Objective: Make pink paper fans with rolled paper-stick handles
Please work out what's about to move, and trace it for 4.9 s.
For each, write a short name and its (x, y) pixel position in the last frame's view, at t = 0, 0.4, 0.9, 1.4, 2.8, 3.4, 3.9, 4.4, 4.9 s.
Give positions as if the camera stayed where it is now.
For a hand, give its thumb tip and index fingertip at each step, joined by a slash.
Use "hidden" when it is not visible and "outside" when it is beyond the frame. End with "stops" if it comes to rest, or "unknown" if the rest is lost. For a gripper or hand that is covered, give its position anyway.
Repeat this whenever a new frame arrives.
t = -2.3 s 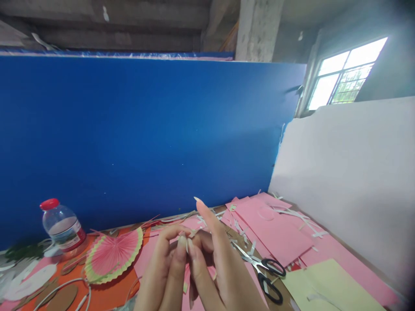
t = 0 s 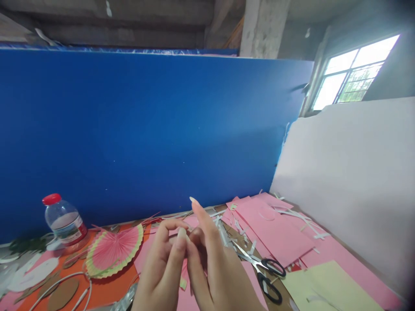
left hand: (185, 227)/(186, 224) (177, 221)/(186, 213) (180, 218)/(189, 212) (179, 220)/(188, 213) (176, 220)/(185, 214) (175, 219)/(182, 212) (177, 217)/(186, 212) (183, 219)/(192, 213) (170, 216)/(187, 206)
right hand: (192, 242)/(191, 200) (191, 234)/(185, 201) (194, 230)/(189, 200) (190, 237)/(183, 206) (190, 235)/(184, 205) (189, 233)/(183, 206) (189, 233)/(181, 208) (189, 234)/(180, 207) (194, 230)/(186, 204)

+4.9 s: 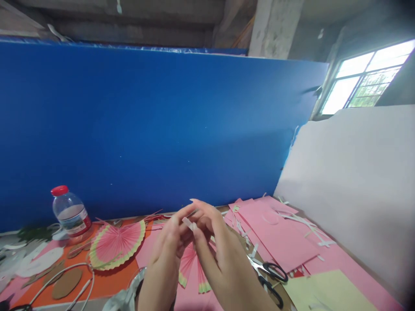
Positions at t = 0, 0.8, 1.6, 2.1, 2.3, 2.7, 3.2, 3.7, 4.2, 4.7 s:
pink rolled paper stick: hidden hidden (189, 224) (191, 222) (192, 220) (191, 217) (190, 221) (200, 236) (212, 252) (210, 254)
white double-sided tape strip: (189, 224) (190, 241) (181, 225) (182, 223) (183, 223) (182, 221) (179, 224) (185, 230) (185, 228) (183, 224)
left hand: (177, 214)/(192, 205) (179, 216)/(191, 213) (174, 207)/(185, 209) (172, 207)/(183, 212) (174, 207)/(184, 212) (173, 206)/(182, 211) (169, 207)/(181, 209) (180, 217)/(191, 217) (180, 217)/(190, 212) (176, 215)/(190, 211)
right hand: (200, 229)/(193, 202) (199, 227)/(189, 209) (194, 232)/(185, 208) (196, 230)/(189, 206) (198, 231)/(191, 207) (197, 227)/(190, 206) (190, 232)/(186, 223) (190, 233)/(188, 249) (194, 231)/(197, 250) (195, 232)/(198, 250)

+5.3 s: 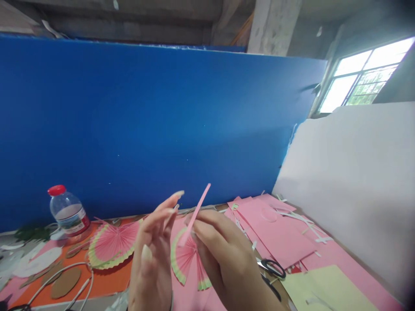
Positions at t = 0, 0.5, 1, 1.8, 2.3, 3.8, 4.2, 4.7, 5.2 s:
pink rolled paper stick: (196, 213) (206, 193) (210, 194) (197, 187) (228, 198) (240, 207) (235, 204) (238, 215) (225, 211)
white double-sided tape strip: (190, 216) (198, 210) (206, 204) (204, 207) (228, 219) (229, 240) (229, 239) (235, 256) (224, 240)
left hand: (145, 244)/(168, 219) (191, 248)/(191, 297) (216, 264)/(220, 294) (199, 239)/(200, 283) (217, 256)/(193, 292) (232, 255)/(206, 282) (227, 253)/(204, 282) (211, 238)/(246, 281) (236, 254)/(234, 244)
right hand: (199, 234)/(184, 226) (209, 231)/(190, 227) (258, 199)/(235, 206) (219, 219)/(202, 223) (235, 231)/(228, 199) (243, 222)/(239, 229) (243, 221)/(248, 225) (236, 220)/(239, 221) (227, 214)/(225, 220)

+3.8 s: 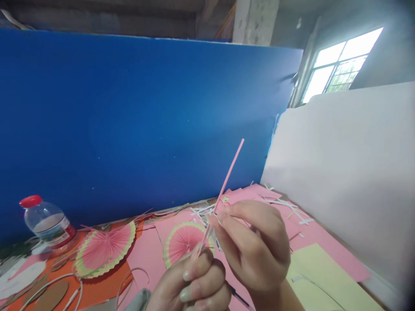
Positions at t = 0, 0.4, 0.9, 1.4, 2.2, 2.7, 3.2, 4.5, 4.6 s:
pink rolled paper stick: (219, 200) (213, 198) (216, 209) (206, 206) (202, 202) (201, 203) (203, 207) (204, 204) (204, 202)
white double-sided tape strip: (207, 235) (207, 234) (211, 251) (205, 235) (204, 232) (201, 229) (201, 230) (205, 234) (206, 232)
left hand: (208, 250)/(187, 279) (206, 249)/(184, 280) (189, 235)/(225, 274) (216, 248)/(217, 238) (211, 249)/(213, 225) (208, 241)/(212, 228) (209, 239)/(217, 233) (210, 249)/(221, 239) (211, 251)/(222, 241)
right hand: (221, 215)/(213, 223) (221, 215)/(222, 219) (215, 214)/(215, 215) (206, 209)/(204, 216) (207, 202)/(206, 212) (206, 204)/(202, 212) (204, 212)/(201, 217) (207, 206)/(202, 210) (206, 206)/(201, 213)

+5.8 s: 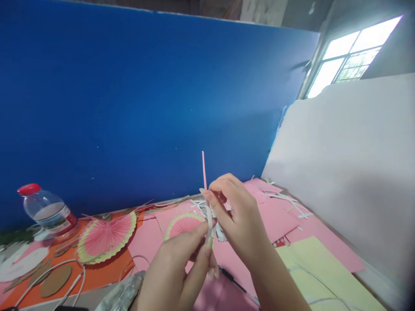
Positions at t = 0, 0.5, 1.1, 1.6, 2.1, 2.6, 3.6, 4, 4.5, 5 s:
pink rolled paper stick: (206, 192) (209, 196) (210, 198) (200, 183) (209, 186) (218, 190) (194, 207) (209, 206) (281, 207) (175, 235)
white double-sided tape strip: (209, 221) (211, 221) (212, 222) (198, 203) (201, 211) (207, 222) (190, 219) (204, 236) hidden hidden
left hand: (212, 243)/(220, 253) (215, 241)/(227, 223) (220, 246)/(233, 246) (199, 226)/(208, 238) (202, 225)/(205, 247) (208, 231)/(212, 253) (193, 227)/(199, 250) (203, 246)/(207, 275) unknown
right hand: (208, 190)/(211, 202) (211, 185)/(214, 200) (210, 185)/(214, 198) (192, 210)/(198, 217) (200, 197)/(201, 214) (210, 191)/(208, 211) (190, 214)/(191, 224) (201, 209)/(213, 234) (278, 168)/(282, 199) (192, 255)/(169, 264)

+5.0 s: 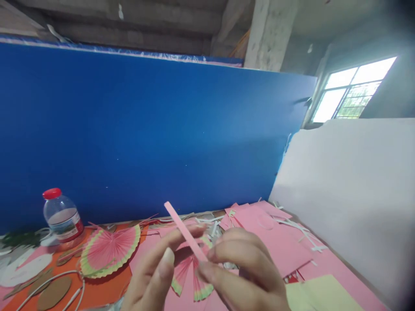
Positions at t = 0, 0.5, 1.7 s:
pink rolled paper stick: (196, 250) (180, 242) (187, 252)
left hand: (173, 242)/(191, 228) (178, 229)/(183, 225) (165, 250)/(176, 257)
right hand: (210, 271)/(196, 274) (190, 246)/(182, 234) (194, 250)/(191, 274)

